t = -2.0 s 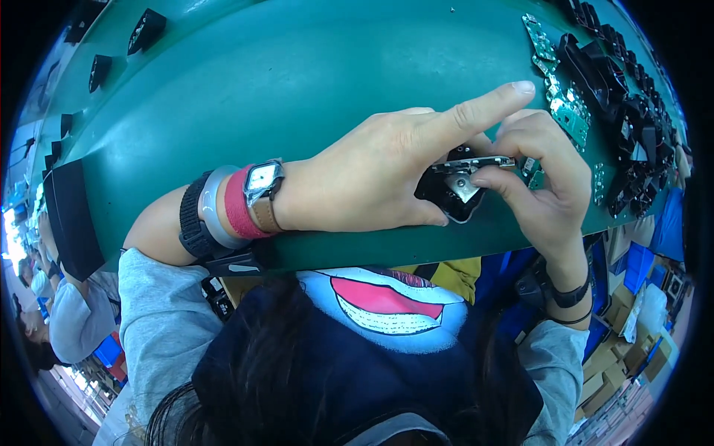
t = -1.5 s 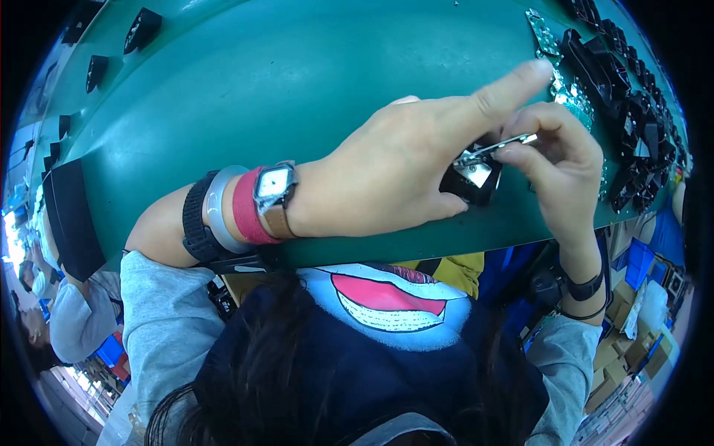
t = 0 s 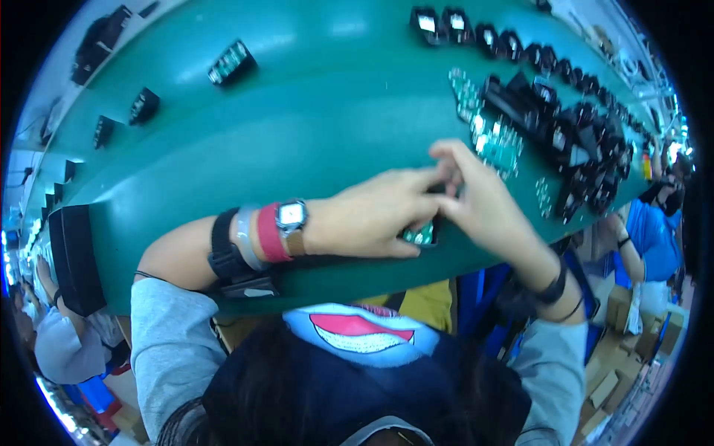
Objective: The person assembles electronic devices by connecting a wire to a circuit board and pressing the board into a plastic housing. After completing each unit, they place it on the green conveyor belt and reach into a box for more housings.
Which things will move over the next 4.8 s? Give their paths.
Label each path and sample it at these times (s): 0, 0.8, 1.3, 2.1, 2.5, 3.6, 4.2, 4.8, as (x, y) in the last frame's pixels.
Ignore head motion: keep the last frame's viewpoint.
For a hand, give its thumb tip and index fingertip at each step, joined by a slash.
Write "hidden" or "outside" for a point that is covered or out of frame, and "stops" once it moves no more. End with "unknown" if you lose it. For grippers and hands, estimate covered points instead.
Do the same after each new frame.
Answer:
black plastic housing: (424, 226) (299, 32) (299, 32) (299, 32) (299, 32) hidden hidden hidden
green circuit board: (421, 229) (297, 28) (297, 28) (297, 28) (297, 28) hidden hidden hidden
black plastic housing: (425, 26) (439, 25) (417, 28) (370, 206) (370, 206) (370, 206) (363, 211) (366, 238)
green circuit board: hidden hidden hidden (363, 160) (345, 168) (352, 181) (368, 195) (368, 199)
left hand: (413, 249)/(414, 225) (419, 33)/(440, 3) (391, 43)/(391, 28) (358, 166)/(366, 145) (336, 159)/(352, 134) (346, 159)/(367, 152) (378, 226)/(379, 162) (373, 238)/(377, 172)
right hand: (437, 199)/(437, 158) (502, 167)/(506, 157) (513, 222)/(523, 210) (426, 166)/(418, 155) (367, 174)/(363, 165) (362, 175)/(354, 170) (379, 180)/(376, 174) (373, 189)/(378, 171)

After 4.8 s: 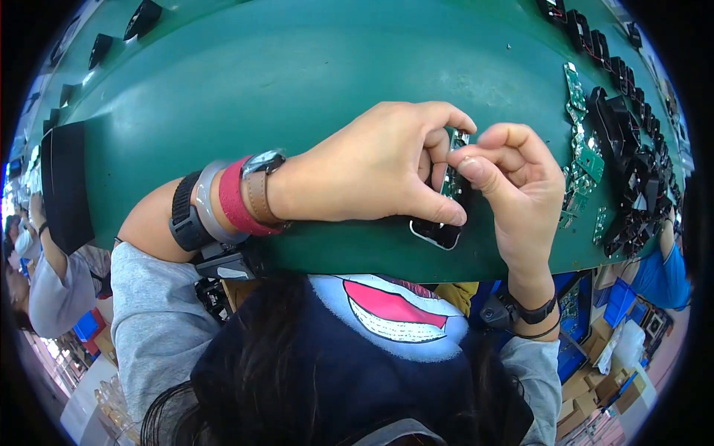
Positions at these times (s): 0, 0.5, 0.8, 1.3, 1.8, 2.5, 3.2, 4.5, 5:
black plastic housing: (441, 217) (446, 239) (448, 234) (443, 238) (440, 237) (453, 235) (449, 243) (443, 236) (450, 216)
green circuit board: (455, 169) (456, 179) (455, 180) (460, 180) (455, 175) (457, 183) (462, 180) (455, 188) (498, 187)
left hand: (454, 222)/(470, 140) (455, 233)/(459, 155) (454, 229)/(451, 163) (455, 237)/(466, 160) (463, 234)/(458, 162) (452, 234)/(463, 168) (465, 237)/(459, 170) (447, 226)/(469, 163) (443, 255)/(493, 114)
right hand: (471, 161)/(479, 141) (463, 201)/(463, 187) (473, 199)/(474, 185) (486, 184)/(505, 157) (477, 186)/(503, 130) (478, 190)/(495, 129) (483, 193)/(482, 182) (481, 184)/(481, 139) (513, 187)/(500, 167)

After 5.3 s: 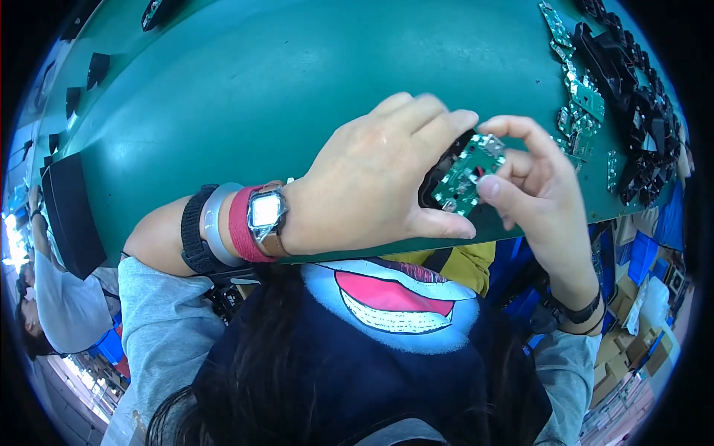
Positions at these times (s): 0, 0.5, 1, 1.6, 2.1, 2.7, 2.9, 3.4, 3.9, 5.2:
black plastic housing: (444, 176) (447, 194) (467, 185) (465, 204) outside outside outside outside outside hidden
green circuit board: (470, 173) (469, 185) (468, 184) (474, 206) outside outside outside outside outside hidden
black plastic housing: hidden hidden hidden outside outside outside outside (503, 4) (473, 126) (425, 161)
green circuit board: hidden hidden hidden hidden hidden (585, 65) (450, 79) (438, 81) (454, 73) (457, 138)
left hand: (451, 223)/(484, 111) (456, 248)/(494, 150) (445, 239)/(457, 189) (450, 189)/(467, 182) outside (460, 117)/(462, 81) (409, 45)/(446, 62) (435, 55)/(450, 40) (456, 60)/(463, 39) (455, 111)/(462, 88)
right hand: (481, 184)/(477, 142) (474, 189)/(483, 144) (470, 186)/(486, 160) (523, 226)/(529, 207) (596, 96)/(602, 92) (604, 95)/(603, 94) (457, 55)/(460, 24) (489, 22)/outside (506, 164)/(486, 160) (475, 117)/(485, 85)

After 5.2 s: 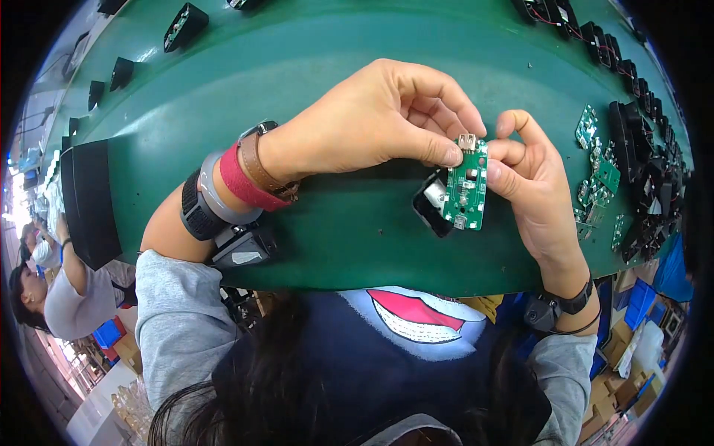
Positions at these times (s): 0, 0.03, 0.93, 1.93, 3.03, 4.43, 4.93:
black plastic housing: (435, 204) (435, 204) (435, 204) (435, 204) (479, 199) (472, 215) (474, 219)
green circuit board: (466, 183) (467, 182) (432, 192) (469, 191) (468, 199) (479, 208) (477, 217)
left hand: (465, 158)/(474, 135) (464, 159)/(475, 134) (451, 155)/(458, 152) (474, 251)/(477, 156) (459, 217)/(478, 151) (454, 247)/(523, 123) (450, 257)/(485, 209)
right hand: (484, 164)/(496, 131) (484, 164)/(494, 132) (457, 214)/(448, 201) (489, 204)/(495, 182) (490, 191)/(495, 187) (491, 200)/(490, 174) (486, 198)/(488, 176)

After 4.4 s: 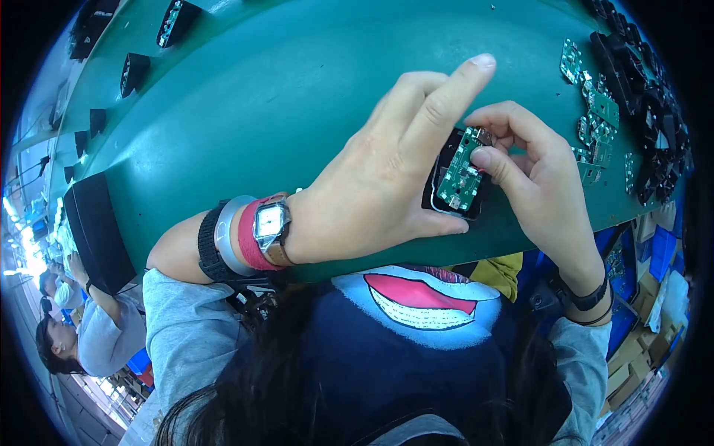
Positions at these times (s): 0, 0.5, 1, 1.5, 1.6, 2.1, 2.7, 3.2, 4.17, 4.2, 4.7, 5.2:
black plastic housing: (452, 178) (460, 182) (453, 180) (456, 177) (454, 173) (419, 203) outside outside stops
green circuit board: (463, 169) (462, 179) (451, 176) (457, 176) (453, 172) (428, 216) outside outside stops
black plastic housing: hidden hidden hidden hidden hidden outside outside outside (161, 312) (151, 326) hidden hidden
left hand: (447, 214)/(486, 69) (445, 225)/(470, 169) (433, 227)/(442, 186) (429, 221)/(440, 182) (427, 221)/(437, 181) (422, 237)/(424, 199) outside outside (174, 279)/(176, 283) (157, 288)/(157, 290) (446, 143)/(458, 127) (448, 124)/(458, 107)
right hand: (478, 159)/(472, 131) (474, 157)/(471, 134) (469, 178)/(462, 132) (478, 185)/(470, 143) (475, 189)/(467, 145) (443, 175)/(423, 134) (488, 250)/(480, 217) (485, 234)/(481, 216) (494, 263)/(488, 254) (488, 268)/(482, 259) (608, 187)/(615, 164) (622, 124)/(622, 105)

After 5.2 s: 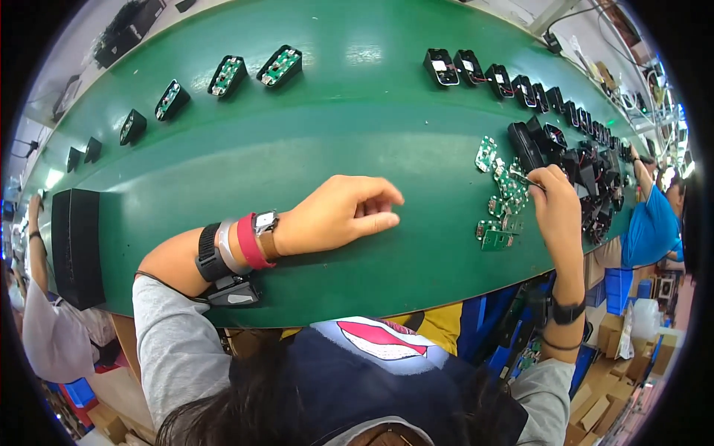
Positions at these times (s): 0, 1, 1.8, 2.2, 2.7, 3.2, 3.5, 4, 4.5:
black plastic housing: (441, 67) (419, 171) (377, 224) stops
green circuit board: (524, 178) (365, 153) (388, 194) (385, 193) (382, 193) (378, 197) (374, 198) (375, 190) (379, 196)
left hand: (391, 216)/(399, 204) (353, 169)/(353, 145) (375, 168)/(380, 166) (376, 169)/(386, 170) (376, 170)/(388, 168) (377, 171)/(383, 172) (375, 171)/(379, 171) (382, 227)/(387, 166) (382, 234)/(388, 170)
right hand: (533, 191)/(531, 176) (437, 180)/(408, 143) (396, 195)/(389, 189) (397, 205)/(387, 192) (395, 202)/(389, 191) (400, 198)/(392, 184) (383, 189)/(385, 174) (387, 190)/(387, 186) (395, 186)/(392, 177)

